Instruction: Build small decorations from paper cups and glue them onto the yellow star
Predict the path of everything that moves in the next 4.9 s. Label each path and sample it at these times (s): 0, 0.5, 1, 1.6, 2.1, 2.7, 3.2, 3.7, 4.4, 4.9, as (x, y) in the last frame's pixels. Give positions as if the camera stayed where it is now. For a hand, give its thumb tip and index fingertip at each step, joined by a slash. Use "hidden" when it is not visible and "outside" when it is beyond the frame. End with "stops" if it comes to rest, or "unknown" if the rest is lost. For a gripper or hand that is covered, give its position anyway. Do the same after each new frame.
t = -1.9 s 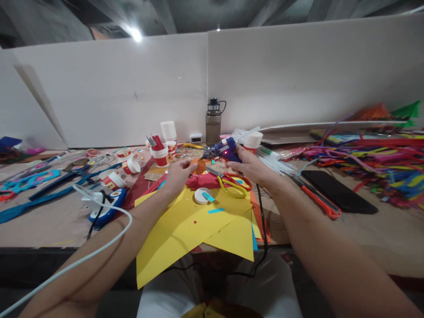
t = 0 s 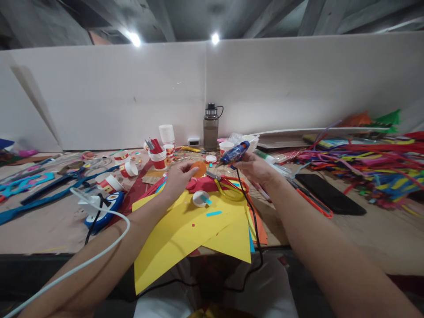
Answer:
blue hot glue gun: (236, 154) (242, 149) (248, 159) (250, 162) (251, 167) stops
orange paper cup disc: (199, 169) (198, 169) (199, 169) (200, 170) (197, 167) (196, 168) (198, 170) (197, 169) (202, 169) (207, 178)
small blue paper strip: (206, 200) (206, 200) (206, 200) (206, 200) (206, 200) (206, 200) (202, 200) (202, 195) (219, 152) (217, 164)
left hand: (200, 168)/(201, 166) (201, 168)/(201, 167) (201, 169)/(201, 169) (201, 169)/(201, 169) (199, 166)/(198, 165) (198, 166)/(198, 166) (199, 168)/(198, 170) (199, 168)/(198, 169) (202, 169)/(203, 168) (210, 176)/(210, 174)
right hand: (233, 165)/(230, 157) (238, 158)/(238, 159) (245, 165)/(246, 163) (248, 166)/(254, 167) (220, 168)/(221, 169) (208, 188)/(208, 194) (204, 198)/(206, 195) (199, 207)/(202, 200) (214, 157)/(217, 161) (212, 167)/(220, 170)

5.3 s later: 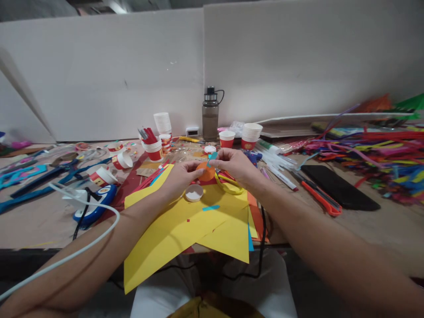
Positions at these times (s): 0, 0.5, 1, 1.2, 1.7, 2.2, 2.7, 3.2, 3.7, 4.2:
orange paper cup disc: (205, 171) (207, 173) (207, 174) (207, 174) (205, 173) (205, 172) (203, 171) (204, 173) (210, 167) (212, 164)
small blue paper strip: (212, 158) (211, 160) (211, 161) (210, 161) (208, 160) (208, 161) (202, 157) (204, 161) (209, 152) (214, 151)
left hand: (209, 170)/(210, 167) (210, 172)/(211, 169) (210, 171)/(211, 169) (211, 170)/(210, 170) (208, 168)/(207, 170) (207, 169)/(205, 171) (204, 164)/(205, 165) (205, 170)/(209, 168) (198, 162)/(193, 165) (184, 166)/(180, 169)
right hand: (208, 162)/(217, 163) (208, 165)/(216, 165) (207, 166)/(215, 166) (207, 166)/(214, 166) (206, 167)/(211, 166) (208, 167)/(212, 172) (205, 163)/(199, 161) (204, 169)/(201, 167) (209, 160)/(214, 165) (212, 161)/(217, 162)

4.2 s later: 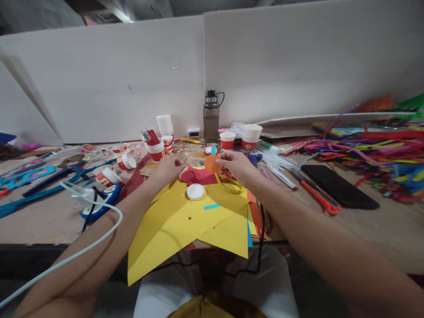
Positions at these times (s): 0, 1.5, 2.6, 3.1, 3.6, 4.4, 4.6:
orange paper cup disc: (213, 164) (202, 167) (204, 163) stops
small blue paper strip: (214, 151) (206, 153) stops
left hand: (186, 166)/(182, 169) (199, 162)/(197, 159) (199, 161)/(205, 156) (201, 161)/(207, 157) (205, 163)/(209, 157) stops

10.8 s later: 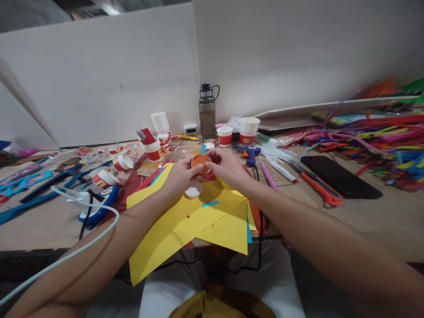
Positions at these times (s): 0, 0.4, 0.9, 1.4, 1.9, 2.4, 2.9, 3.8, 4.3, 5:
blue hot glue gun: (251, 152) (251, 152) (251, 152) (250, 151) (249, 151) (238, 146) (221, 137) (211, 150) stops
orange paper cup disc: (201, 164) (200, 165) (196, 161) (189, 158) (192, 159) (191, 158) (183, 154) stops
small blue paper strip: (203, 149) (202, 151) (196, 146) (185, 145) (188, 146) (185, 146) (174, 145) (177, 147) stops
left hand: (207, 165)/(206, 161) (205, 163)/(206, 165) (200, 160)/(202, 160) (192, 157)/(194, 155) (194, 156)/(194, 158) (189, 156)/(188, 159) (181, 153)/(179, 155) (184, 155)/(181, 157) stops
right hand: (206, 164)/(204, 161) (203, 164)/(203, 162) (203, 166)/(199, 153) (232, 142)/(233, 141) (244, 157)/(251, 156) unknown

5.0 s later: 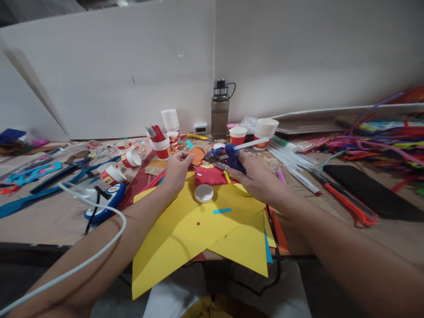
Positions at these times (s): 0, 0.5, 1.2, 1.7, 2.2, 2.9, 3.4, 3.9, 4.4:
blue hot glue gun: (228, 154) (234, 148) (270, 150) (264, 153) (272, 160) stops
orange paper cup disc: (197, 156) (193, 152) (199, 157) (198, 158) (201, 157) (202, 158) (209, 160) stops
small blue paper strip: (189, 144) (185, 141) (192, 145) (191, 146) (193, 146) (195, 146) (200, 150) stops
small blue paper strip: (222, 210) (222, 210) (222, 210) (222, 210) (222, 210) (221, 211) (218, 170) stops
left hand: (197, 155)/(193, 158) (193, 151)/(190, 155) (199, 155)/(194, 159) (199, 156)/(194, 159) (200, 156)/(194, 160) (202, 156)/(197, 161) (210, 158)/(204, 161) (214, 161)/(207, 161) (216, 164)/(208, 161)
right hand: (227, 168)/(224, 159) (232, 161)/(229, 152) (264, 154)/(268, 157) (253, 158)/(260, 158) (229, 212)/(229, 212) (231, 209)/(230, 212) (220, 171)/(227, 171) stops

